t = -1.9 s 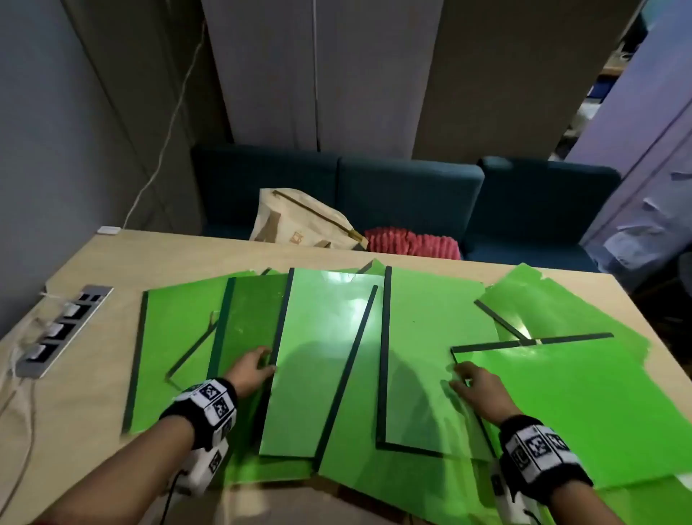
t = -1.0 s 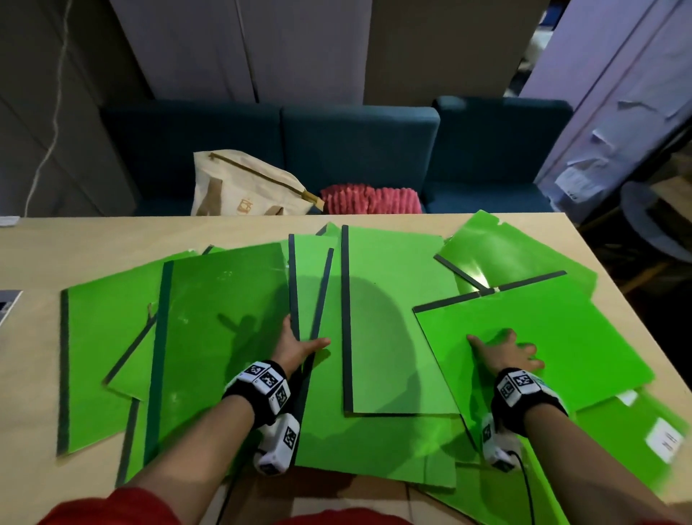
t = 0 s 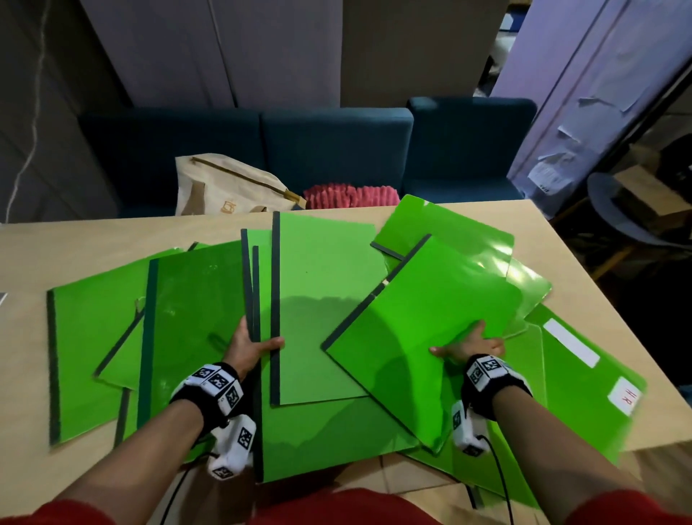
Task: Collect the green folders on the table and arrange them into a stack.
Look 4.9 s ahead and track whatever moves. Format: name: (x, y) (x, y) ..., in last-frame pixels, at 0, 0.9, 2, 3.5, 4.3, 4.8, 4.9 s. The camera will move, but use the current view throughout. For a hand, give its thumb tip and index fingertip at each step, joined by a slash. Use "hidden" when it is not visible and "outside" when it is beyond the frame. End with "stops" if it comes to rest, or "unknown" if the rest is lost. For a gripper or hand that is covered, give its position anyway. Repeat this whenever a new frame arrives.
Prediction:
stack of bright green folders: (422, 336) (278, 336) (120, 172) (255, 238) (287, 285) (252, 311) (240, 312)
dark green folder: (195, 325) (195, 325) (195, 325) (195, 325) (190, 357) (167, 288) hidden
left hand: (286, 340)/(244, 316) (233, 323)/(208, 310) (50, 214)/outside (211, 293)/(188, 287) (167, 350)/(146, 349) (188, 312)/(176, 319) (198, 319)/(180, 319)
right hand: (431, 352)/(485, 322) (334, 303)/(371, 285) (239, 198)/(250, 178) (307, 287)/(310, 266) (312, 277)/(340, 273) (283, 302)/(313, 300) (275, 303)/(302, 303)

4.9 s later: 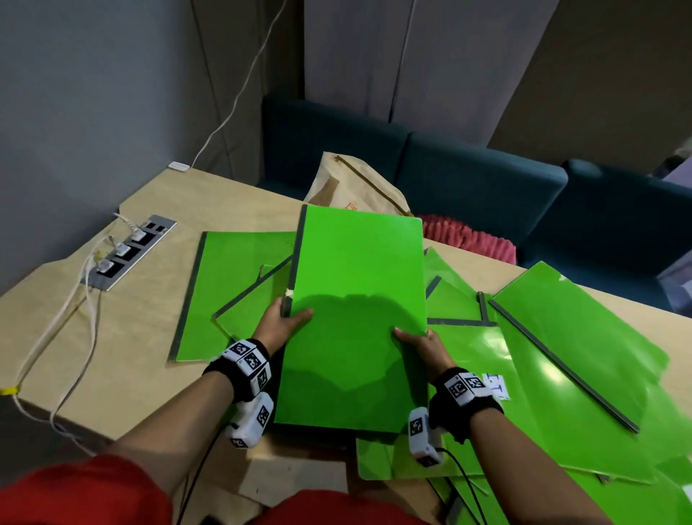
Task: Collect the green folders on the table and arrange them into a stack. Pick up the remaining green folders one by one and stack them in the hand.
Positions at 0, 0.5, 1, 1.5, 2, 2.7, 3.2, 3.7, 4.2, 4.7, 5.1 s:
stack of bright green folders: (355, 319) (329, 227) (339, 151) (313, 94) (326, 155) (337, 248) (413, 238) (397, 238) (419, 236) (399, 243) (382, 237)
left hand: (313, 307)/(293, 299) (277, 247)/(252, 221) (258, 202)/(227, 178) (195, 157)/(161, 154) (240, 203)/(206, 172) (285, 278)/(280, 287) (344, 258)/(319, 272) (352, 253)/(340, 269) (387, 257)/(362, 256) (363, 255)/(347, 265) (347, 254)/(335, 264)
right hand: (384, 323)/(402, 331) (369, 272)/(397, 256) (381, 232)/(400, 198) (374, 176)/(414, 138) (383, 220)/(411, 190) (384, 278)/(393, 262) (448, 267)/(455, 261) (454, 308)/(467, 304) (478, 309)/(491, 307) (513, 341)/(516, 345) (543, 342)/(558, 349)

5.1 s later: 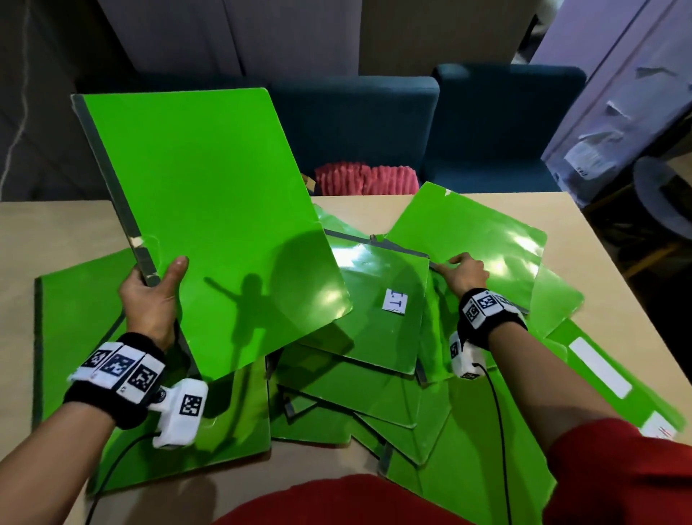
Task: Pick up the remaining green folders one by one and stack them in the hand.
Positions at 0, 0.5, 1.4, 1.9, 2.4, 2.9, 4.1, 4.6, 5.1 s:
stack of bright green folders: (216, 222) (212, 235) (232, 243) (232, 249) (213, 265) (171, 131) (261, 205) (237, 103) (239, 193)
green folder labeled I.T: (368, 303) (357, 302) (429, 269) (435, 276) (481, 200) (246, 305) outside (160, 378) (151, 364)
green folder with chipped edge: (470, 238) (470, 238) (485, 217) (490, 214) (527, 50) (292, 121) (312, 209) (305, 149) hidden
left hand: (182, 256)/(165, 275) (177, 264)/(158, 285) (193, 271)/(174, 292) (194, 276)/(176, 294) (177, 284)/(161, 301) (189, 265)/(195, 256) (209, 296)/(213, 290) (179, 273)/(180, 270) (151, 276)/(104, 236)
right hand: (435, 264)/(451, 265) (391, 282)/(431, 269) (471, 288)/(538, 281) (481, 290)/(515, 299) (561, 220)/(568, 201) (414, 249)/(411, 223) (371, 245)/(389, 256) (337, 249)/(358, 217) (317, 268)/(326, 230)

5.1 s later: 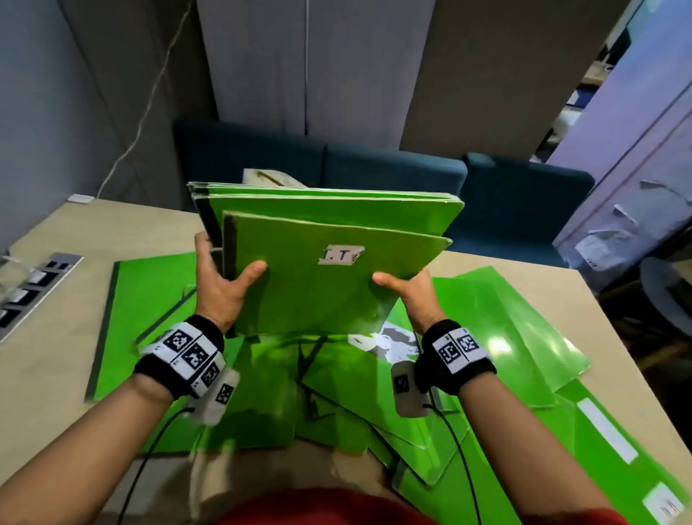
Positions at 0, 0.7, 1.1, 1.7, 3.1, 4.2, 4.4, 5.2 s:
stack of bright green folders: (330, 211) (320, 209) (349, 137) (392, 177) (310, 187) (379, 172) (410, 125) (404, 234)
green folder labeled I.T: (324, 276) (312, 307) (327, 269) (361, 298) (310, 292) (334, 215) (320, 190) hidden
green folder with gray spine: (492, 336) (492, 336) (492, 336) (492, 336) (511, 336) (427, 307) (431, 279) (349, 352)
left hand: (267, 254)/(222, 227) (249, 293)/(217, 274) (274, 280)/(261, 279) (318, 291)/(305, 300) (274, 295)/(257, 307) (319, 295)/(324, 301) (320, 292)/(314, 273) (314, 279)/(288, 257)
right hand: (371, 280)/(384, 252) (364, 286)/(382, 262) (385, 267)/(390, 249) (426, 288)/(428, 291) (545, 354)/(567, 352) (437, 337)/(464, 314) (439, 325)/(456, 296) (412, 323)/(426, 301)

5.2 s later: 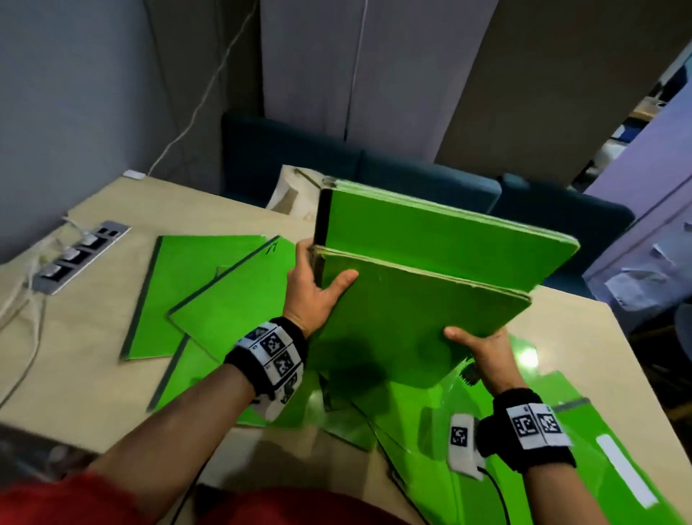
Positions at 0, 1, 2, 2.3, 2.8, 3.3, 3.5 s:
stack of bright green folders: (443, 238) (434, 152) (476, 157) (490, 163) (449, 186) (411, 206) (416, 202)
green folder with gray spine: (411, 319) (413, 251) (439, 267) (479, 236) hidden hidden hidden
green folder labeled H.R.: (238, 303) (270, 314) (240, 149) (358, 212) (420, 214) (386, 286) (386, 289)
left hand: (355, 267)/(330, 246) (214, 315)/(193, 306) (154, 196)/(139, 167) (274, 242)/(272, 221) (326, 269)/(302, 234) (336, 285)/(292, 249) (332, 286)/(291, 241)
right hand: (438, 327)/(454, 307) (445, 268)/(447, 276) (472, 275)/(470, 270) (456, 265)/(444, 262) (446, 282)/(463, 255) (405, 335)/(419, 312) (411, 328)/(422, 305)

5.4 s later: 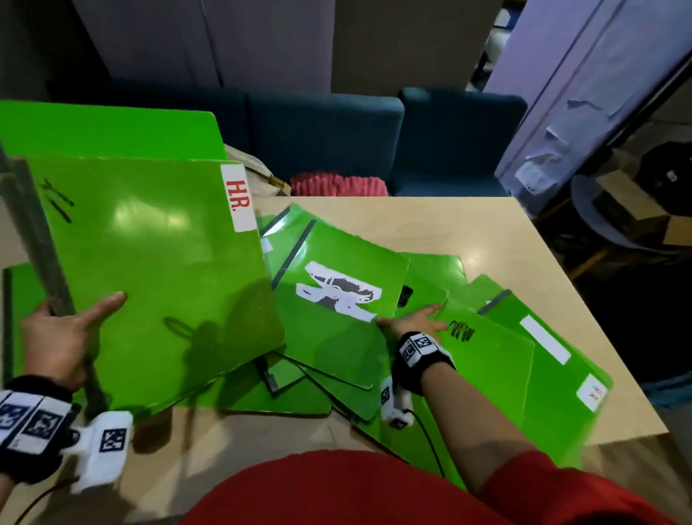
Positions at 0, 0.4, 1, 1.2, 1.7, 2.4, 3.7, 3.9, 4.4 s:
stack of bright green folders: (114, 132) (77, 150) (40, 148) (27, 149) (36, 150) (198, 9) (209, 137) (216, 53) (245, 129)
green folder labeled H.R.: (157, 276) (144, 285) (134, 291) (125, 291) (131, 286) hidden hidden hidden hidden
green folder with torn label: hidden (329, 285) (319, 273) (313, 272) (353, 190) (252, 215) (248, 277) (253, 238) (258, 267)
green folder with black handwriting: (465, 384) (465, 384) (465, 384) (465, 384) (465, 384) (465, 384) (465, 384) (465, 384) (443, 385)
left hand: (110, 294)/(95, 295) (108, 295)/(85, 304) (90, 299)/(61, 315) (87, 299)/(48, 326) (85, 298)/(65, 302) (162, 244)/(136, 223) (203, 283)/(189, 264) (192, 254)/(201, 255) (207, 252)/(202, 271)

